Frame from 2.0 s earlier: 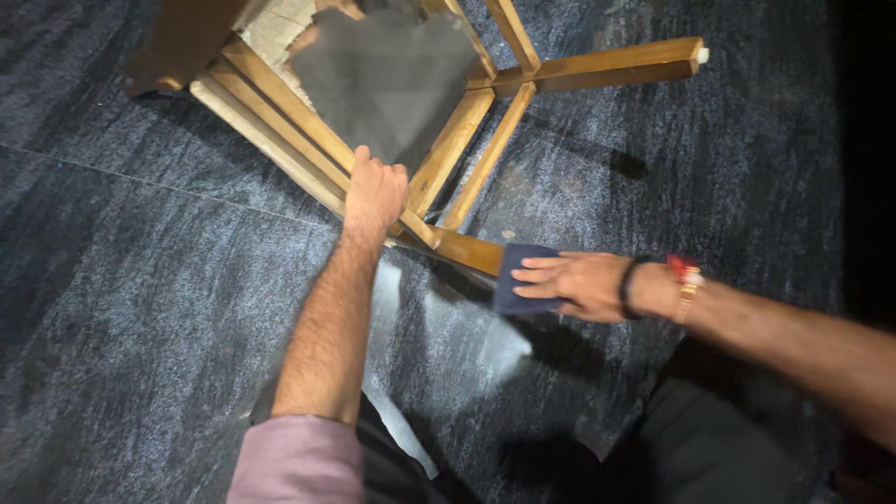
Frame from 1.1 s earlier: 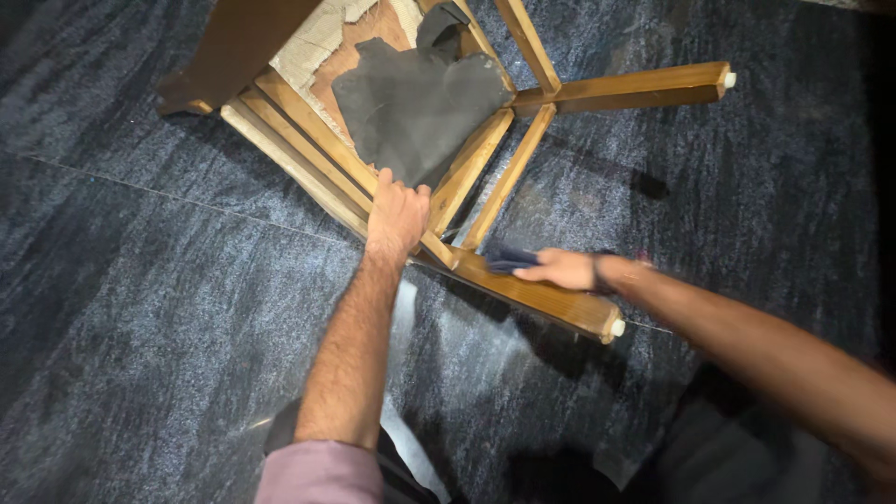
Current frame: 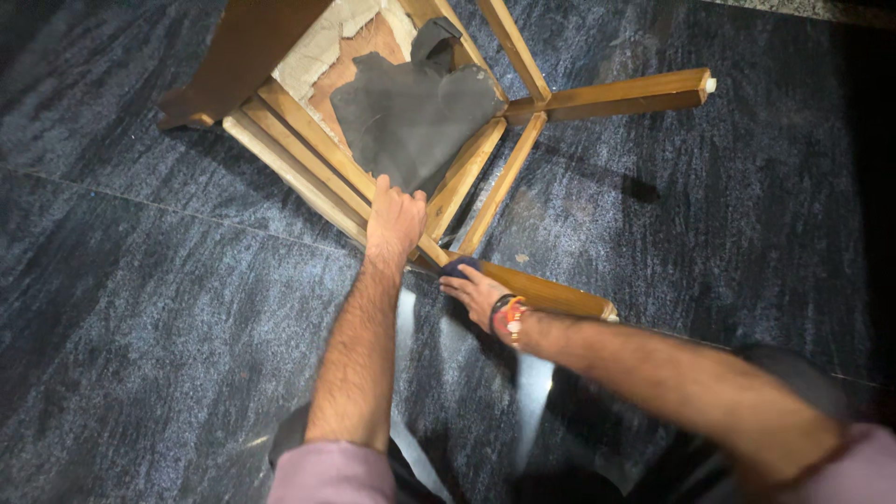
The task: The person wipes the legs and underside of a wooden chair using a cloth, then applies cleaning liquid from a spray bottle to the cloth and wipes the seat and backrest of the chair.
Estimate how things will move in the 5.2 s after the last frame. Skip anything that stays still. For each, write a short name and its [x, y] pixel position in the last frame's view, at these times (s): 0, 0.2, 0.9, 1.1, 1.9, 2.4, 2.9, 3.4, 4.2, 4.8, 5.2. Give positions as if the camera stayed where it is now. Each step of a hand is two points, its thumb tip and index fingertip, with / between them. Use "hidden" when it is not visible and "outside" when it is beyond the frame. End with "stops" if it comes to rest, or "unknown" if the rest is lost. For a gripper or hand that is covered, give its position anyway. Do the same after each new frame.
navy blue cloth: [461, 269] [458, 274] [515, 289] [466, 256] [558, 300] [490, 273] [489, 274] [515, 277] [566, 283] [538, 282] [489, 280]
left hand: [417, 204]/[411, 207] [417, 206]/[412, 209] [412, 204]/[408, 203] [414, 206]/[412, 205] [412, 202]/[409, 203] [422, 233]/[406, 196] [434, 227]/[409, 194] [429, 220]/[406, 193] [433, 208]/[413, 177] [426, 216]/[408, 187] [426, 221]/[410, 192]
right hand: [483, 319]/[469, 302] [472, 318]/[460, 301] [543, 320]/[505, 296] [471, 266]/[462, 247] [592, 334]/[551, 294] [488, 315]/[466, 289] [481, 315]/[461, 301] [456, 307]/[445, 286] [576, 333]/[548, 320] [535, 251]/[520, 274] [527, 242]/[477, 253]

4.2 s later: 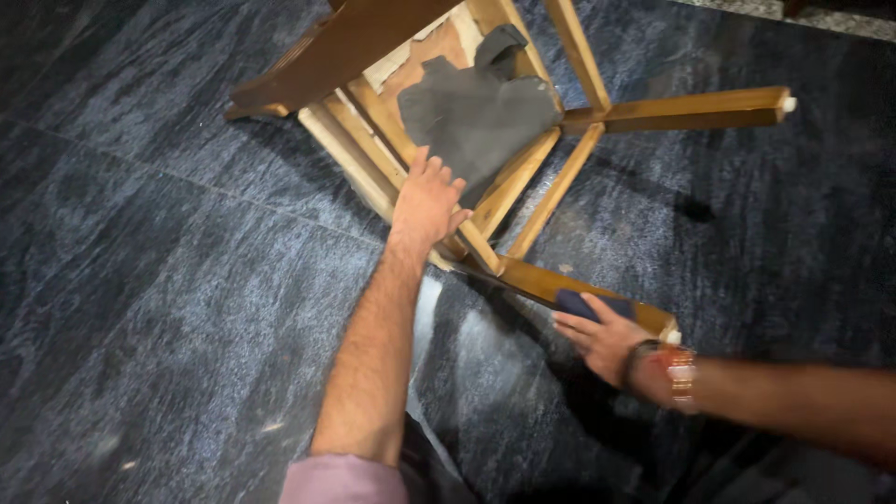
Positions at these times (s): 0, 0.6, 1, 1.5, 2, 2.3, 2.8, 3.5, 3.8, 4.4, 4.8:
wooden chair: [469, 118] [469, 124] [478, 118] [472, 124] [467, 123] [469, 130] [476, 142] [477, 140] [478, 142] [479, 136] [468, 134]
navy blue cloth: [591, 307] [562, 303] [514, 293] [608, 342] [609, 304] [580, 286] [507, 275] [503, 274] [500, 284] [486, 277] [584, 315]
left hand: [471, 214]/[457, 182] [464, 220]/[450, 190] [463, 224]/[452, 194] [459, 223]/[448, 189] [455, 218]/[443, 189] [456, 222]/[444, 190] [461, 232]/[450, 200] [466, 237]/[449, 199] [467, 235]/[448, 195] [455, 258]/[444, 203] [449, 258]/[433, 211]
right hand: [595, 357]/[568, 341] [563, 271]/[544, 292] [556, 261]/[505, 265] [639, 310]/[596, 299] [580, 289]/[598, 293] [559, 280]/[565, 299] [498, 284]/[496, 285] [504, 289]/[518, 281] [503, 300]/[504, 279] [489, 300]/[482, 274] [588, 329]/[585, 328]

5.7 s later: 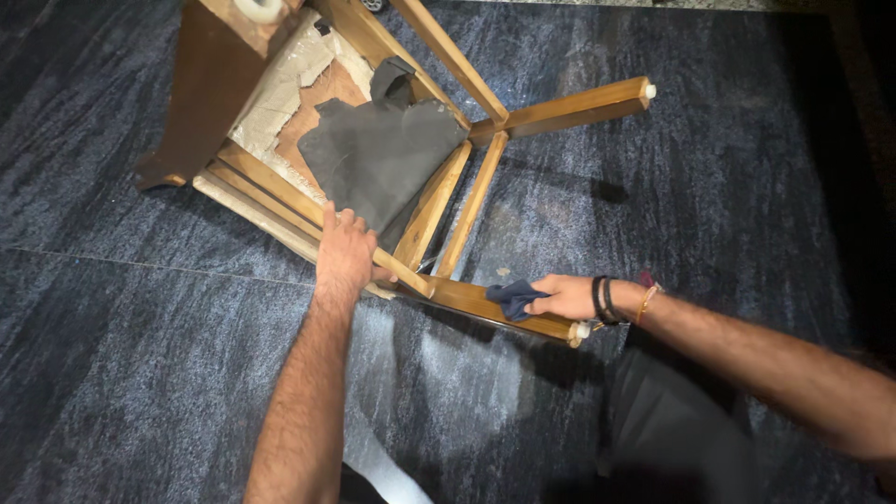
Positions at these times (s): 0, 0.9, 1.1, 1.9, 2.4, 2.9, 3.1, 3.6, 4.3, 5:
wooden chair: [375, 154] [408, 167] [414, 163] [401, 171] [402, 175] [396, 183] [395, 181] [393, 176] [398, 179] [401, 182]
navy blue cloth: [514, 298] [453, 386] [470, 381] [648, 234] [551, 194] [554, 208] [540, 204] [633, 222] [512, 204] [503, 216]
left hand: [392, 283]/[364, 241] [355, 309]/[343, 256] [348, 311]/[340, 252] [349, 320]/[329, 270] [393, 300]/[349, 268] [379, 273]/[340, 266] [378, 273]/[341, 263] [368, 263]/[336, 258] [376, 261]/[348, 263] [378, 262]/[349, 265]
right hand: [528, 310]/[523, 309] [460, 399]/[463, 397] [468, 381]/[470, 378] [685, 267]/[647, 237] [565, 236]/[549, 227] [584, 254]/[561, 238] [569, 249]/[555, 241] [661, 254]/[627, 244] [515, 221]/[518, 219] [519, 212]/[522, 209]

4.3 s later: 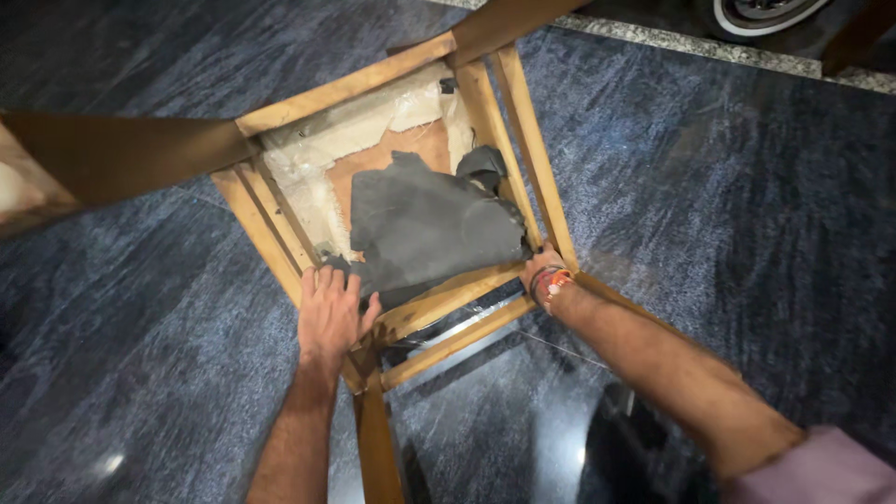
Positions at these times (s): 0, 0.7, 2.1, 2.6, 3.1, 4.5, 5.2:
navy blue cloth: [533, 269] [522, 278] [530, 264] [589, 257] [592, 276] [600, 279] [605, 368]
right hand: [532, 286]/[536, 285] [538, 279]/[542, 276] [566, 264]/[531, 237] [579, 257]/[579, 279] [577, 268]/[564, 286] [595, 272]/[567, 279] [631, 396]/[612, 350]

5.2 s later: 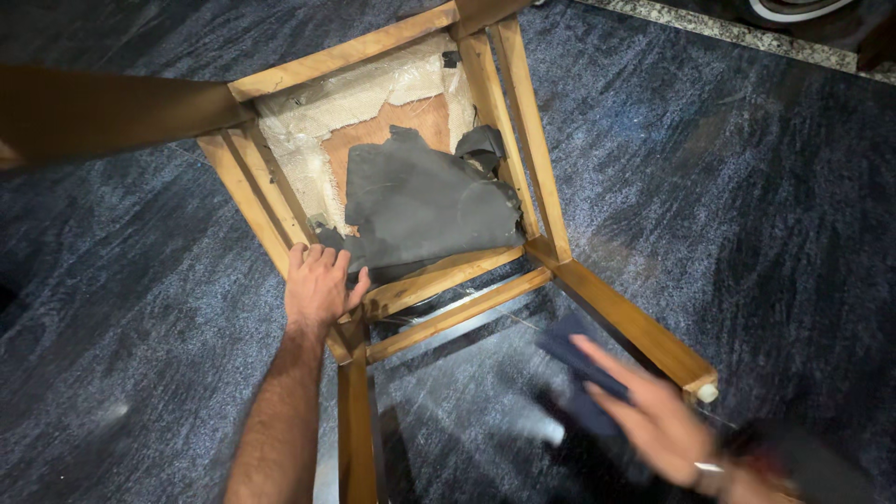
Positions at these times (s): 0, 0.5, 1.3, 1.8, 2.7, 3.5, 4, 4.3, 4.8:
wooden chair: [417, 199] [413, 194] [424, 194] [428, 194] [426, 194] [420, 194] [420, 190] [418, 194] [394, 230]
navy blue cloth: [582, 367] [525, 293] [527, 288] [391, 338] [389, 357] [339, 450] [333, 368] [328, 483] [333, 434]
left hand: [363, 269]/[338, 268] [361, 268]/[336, 267] [362, 262]/[337, 260] [364, 262]/[339, 260] [362, 258]/[340, 251] [358, 258]/[335, 253] [357, 256]/[335, 250] [357, 256]/[339, 247] [40, 186]/[48, 146]
right hand: [605, 398]/[591, 350] [548, 281]/[532, 277] [556, 264]/[540, 271] [437, 320]/[386, 318] [389, 368]/[393, 372] [330, 476]/[336, 428] [332, 389]/[320, 369] outside/[324, 489] [346, 444]/[339, 410]

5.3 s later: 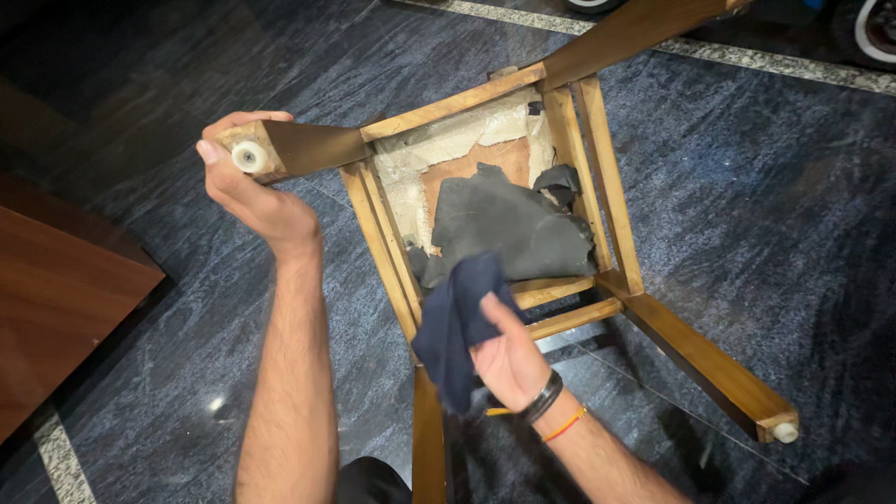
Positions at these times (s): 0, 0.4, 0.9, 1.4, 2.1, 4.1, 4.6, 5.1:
wooden chair: [498, 230] [489, 227] [494, 224] [481, 239] stops
navy blue cloth: [456, 325] [544, 339] [545, 343] [577, 285] [579, 329] [567, 73] [573, 67] [579, 55]
left hand: [202, 151]/[270, 125] [179, 158]/[242, 123] [194, 150]/[254, 115] [388, 224]/[301, 193] [545, 297]/[552, 282] unknown
right hand: [488, 295]/[458, 286] [535, 304]/[517, 294] [539, 321]/[528, 310] [596, 271]/[610, 226] [606, 315]/[592, 301] [578, 72]/[579, 48] [574, 56]/[574, 37] [570, 55]/[577, 30]

